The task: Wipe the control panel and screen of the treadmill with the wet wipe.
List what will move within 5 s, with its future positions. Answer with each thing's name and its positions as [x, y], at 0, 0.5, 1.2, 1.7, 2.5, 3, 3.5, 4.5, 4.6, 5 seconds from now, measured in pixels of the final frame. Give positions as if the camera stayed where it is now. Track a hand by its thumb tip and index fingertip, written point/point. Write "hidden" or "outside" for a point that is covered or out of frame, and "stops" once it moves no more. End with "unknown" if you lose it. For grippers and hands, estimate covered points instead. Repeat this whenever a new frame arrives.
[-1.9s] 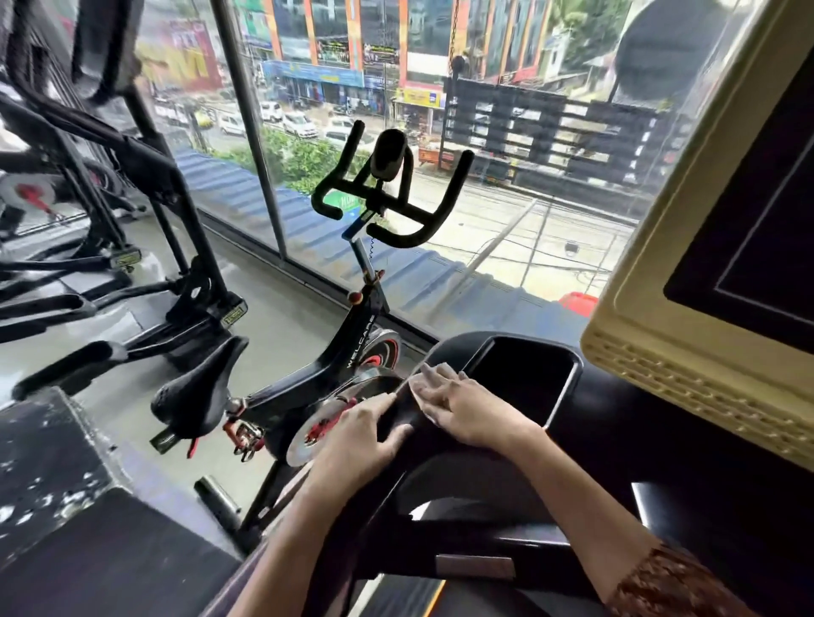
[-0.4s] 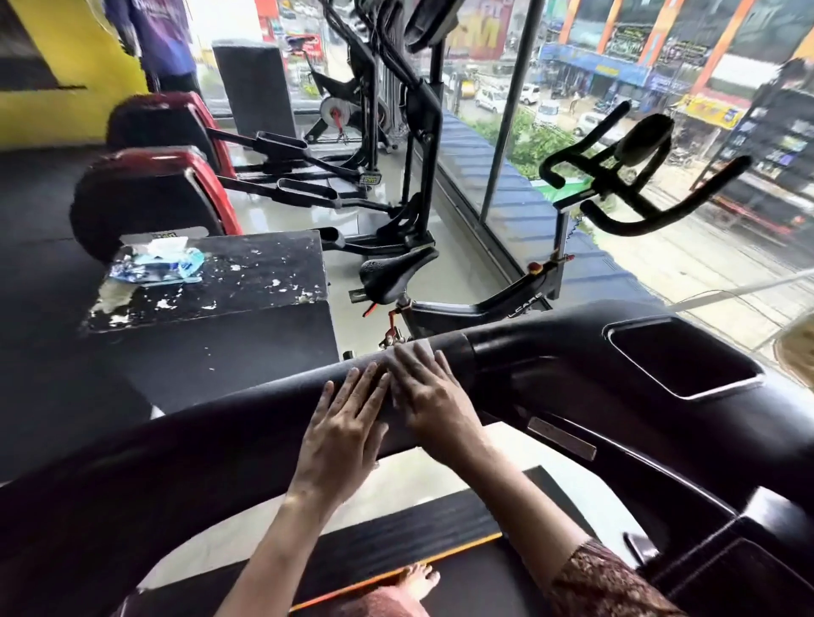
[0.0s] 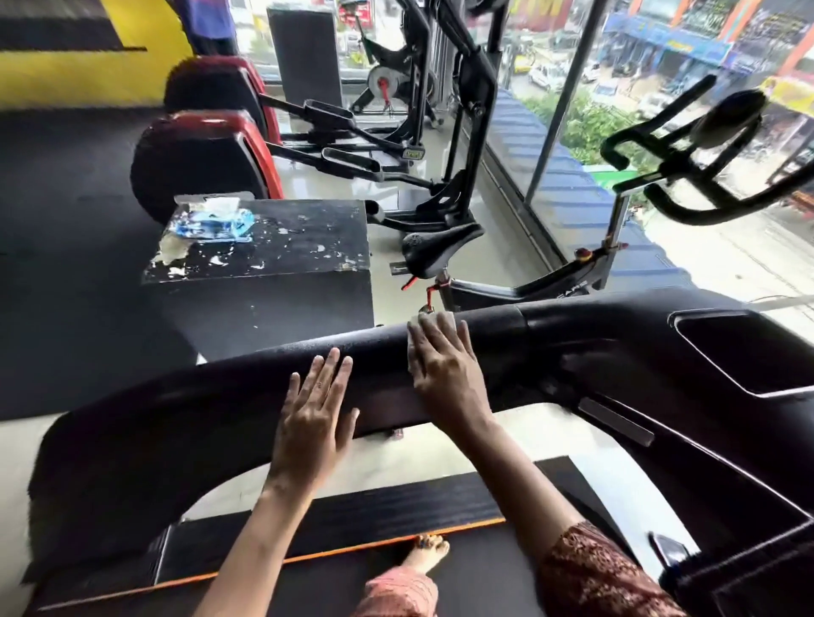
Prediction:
white wet wipe: [432, 326] [387, 343] [403, 364] [475, 387] [460, 394] [395, 418] [402, 416] [506, 407] [490, 405] [468, 404]
left hand: [353, 405]/[343, 356] [357, 412]/[344, 359] [374, 393]/[338, 362] [387, 403]/[361, 380] [377, 420]/[364, 399] [364, 429]/[355, 411] [335, 439]/[321, 422] [430, 416]/[429, 393] stops
right hand: [409, 356]/[410, 329] [372, 365]/[372, 336] [390, 380]/[394, 351] [455, 399]/[478, 374] [442, 407]/[458, 387] [390, 431]/[394, 413] [390, 426]/[394, 411] [489, 411]/[516, 397] [479, 411]/[506, 396] [459, 411]/[478, 393]

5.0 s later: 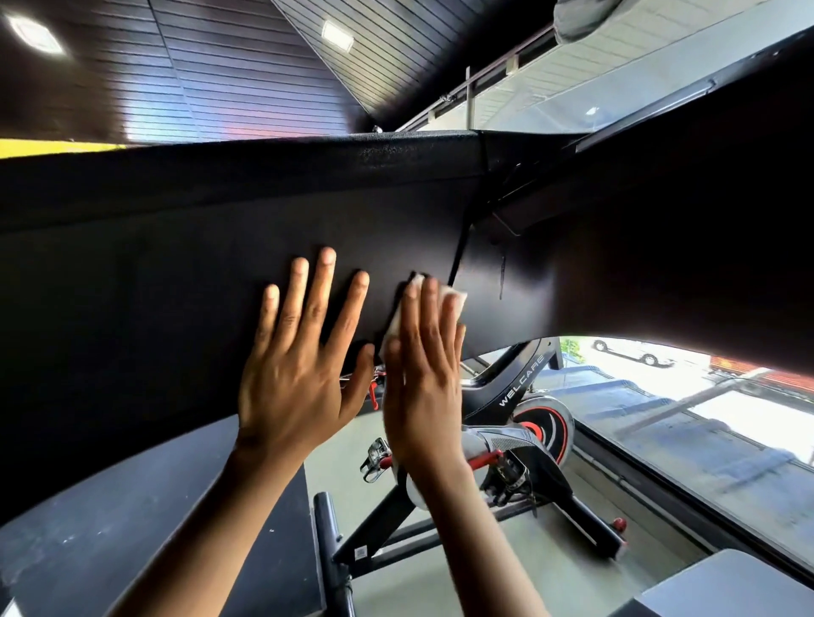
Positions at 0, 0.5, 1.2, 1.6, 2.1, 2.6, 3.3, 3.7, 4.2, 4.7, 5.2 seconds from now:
white wet wipe: [424, 307] [406, 320] [127, 341] [87, 261] [251, 308] [339, 242] [166, 169] [58, 264] outside outside outside
left hand: [362, 333]/[350, 265] [202, 383]/[169, 311] [70, 409]/[5, 333] [71, 373]/outside [120, 360]/[55, 284] [113, 335]/[41, 254] [98, 308]/[22, 224] [49, 419]/outside outside outside outside
right hand: [413, 327]/[434, 276] [378, 348]/[402, 298] [142, 372]/[109, 315] [100, 313]/[67, 246] [240, 348]/[225, 294] [328, 273]/[334, 221] [138, 228]/[128, 157] [57, 331]/[26, 261] [29, 425]/outside outside outside

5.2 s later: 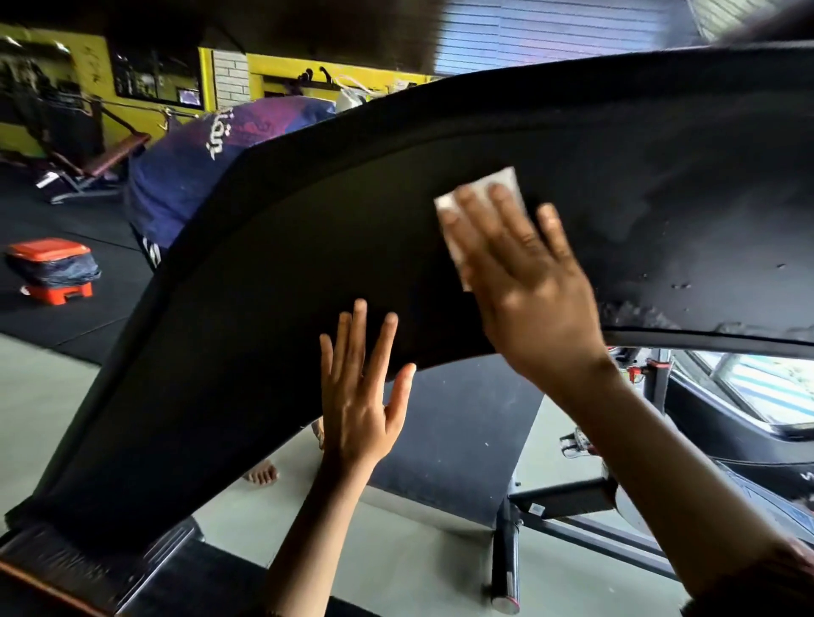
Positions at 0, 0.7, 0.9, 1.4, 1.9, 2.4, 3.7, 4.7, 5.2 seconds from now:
white wet wipe: [480, 210] [568, 165] [485, 203] [610, 293] outside outside outside outside outside
left hand: [405, 353]/[378, 309] [436, 315]/[407, 262] [448, 326]/[419, 272] [504, 345]/[482, 289] [587, 340]/[570, 278] [717, 322]/[700, 247] [764, 222]/[740, 120] [791, 239]/[802, 137] outside
right hand: [489, 264]/[471, 211] [527, 212]/[541, 152] [488, 253]/[476, 196] [611, 342]/[615, 293] [808, 365]/outside outside outside outside outside

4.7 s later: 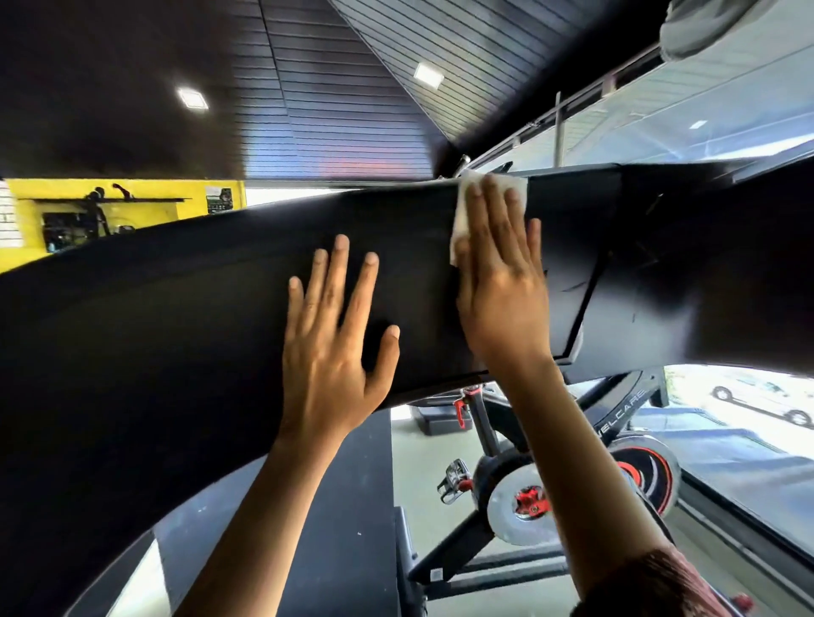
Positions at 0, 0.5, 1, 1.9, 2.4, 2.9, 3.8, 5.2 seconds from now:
white wet wipe: [490, 209] [556, 269] [572, 263] [445, 279] [308, 281] [177, 235] [139, 310] [68, 530]
left hand: [389, 316]/[363, 250] [418, 326]/[390, 263] [414, 331]/[388, 269] [283, 379]/[252, 321] [214, 404]/[176, 346] [93, 374]/[14, 316] [39, 396]/outside [41, 594]/outside
right hand: [472, 239]/[482, 191] [537, 294]/[561, 253] [548, 295]/[576, 254] [403, 308]/[414, 264] [302, 320]/[290, 277] [148, 290]/[141, 237] [152, 363]/[109, 304] [105, 566]/[45, 542]

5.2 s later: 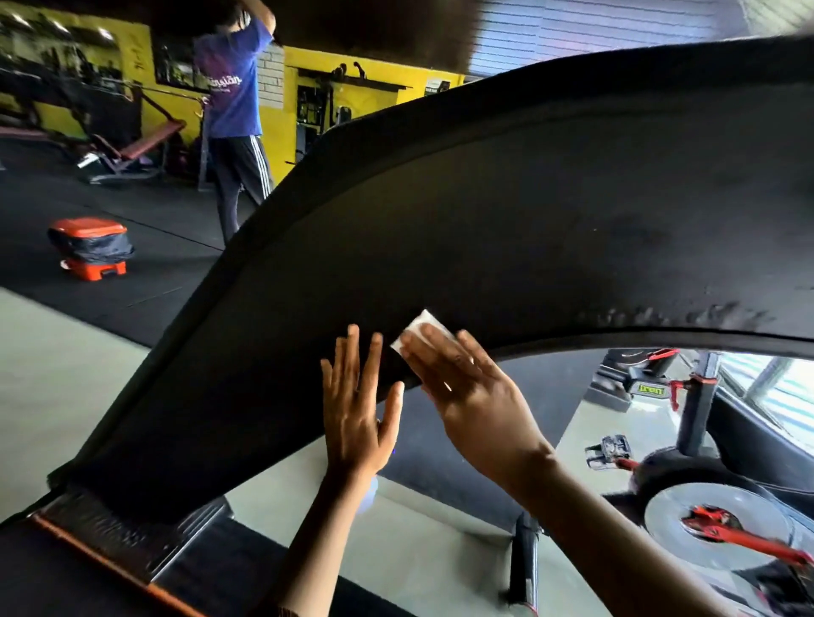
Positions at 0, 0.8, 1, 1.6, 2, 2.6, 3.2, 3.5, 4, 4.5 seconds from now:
white wet wipe: [425, 336] [482, 253] [469, 196] [398, 177] [294, 176] [230, 232] [296, 341] [361, 295] [557, 303] [652, 280]
left hand: [398, 373]/[369, 330] [392, 317]/[353, 278] [404, 292]/[365, 248] [361, 268]/[321, 227] [310, 261]/[266, 220] [251, 315]/[210, 284] [295, 385]/[257, 355] [339, 379]/[300, 347] [476, 333]/[426, 288] [583, 302]/[529, 245]
right hand: [442, 376]/[412, 337] [476, 298]/[467, 248] [479, 240]/[458, 183] [407, 213]/[393, 181] [289, 234]/[271, 173] [233, 287]/[200, 233] [324, 393]/[285, 349] [383, 351]/[347, 307] [553, 353]/[547, 289] [655, 331]/[653, 258]

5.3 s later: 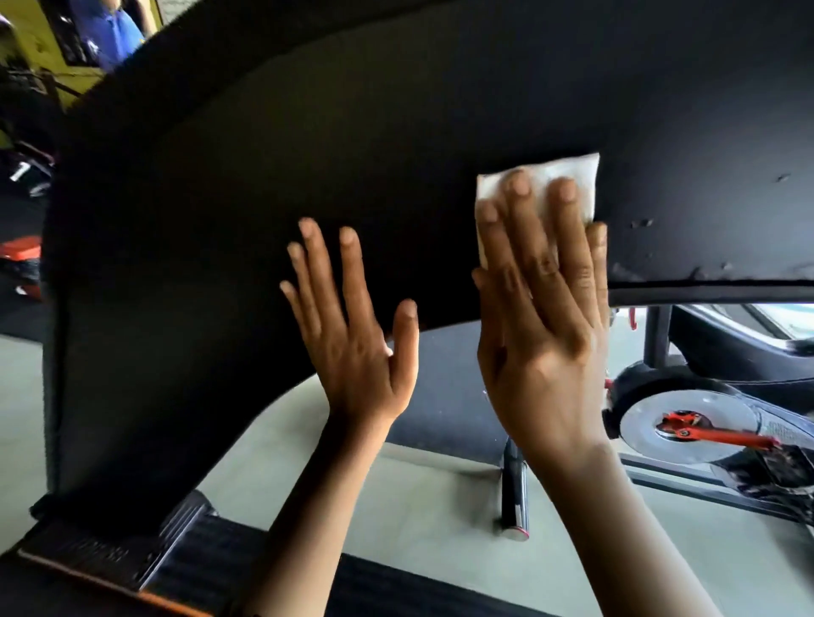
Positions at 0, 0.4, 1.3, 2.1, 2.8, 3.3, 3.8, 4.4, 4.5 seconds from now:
white wet wipe: [537, 197] [525, 247] hidden hidden hidden hidden hidden hidden hidden
left hand: [401, 290]/[334, 232] [422, 276]/[368, 237] unknown
right hand: [512, 273]/[505, 214] [545, 307]/[512, 240] unknown

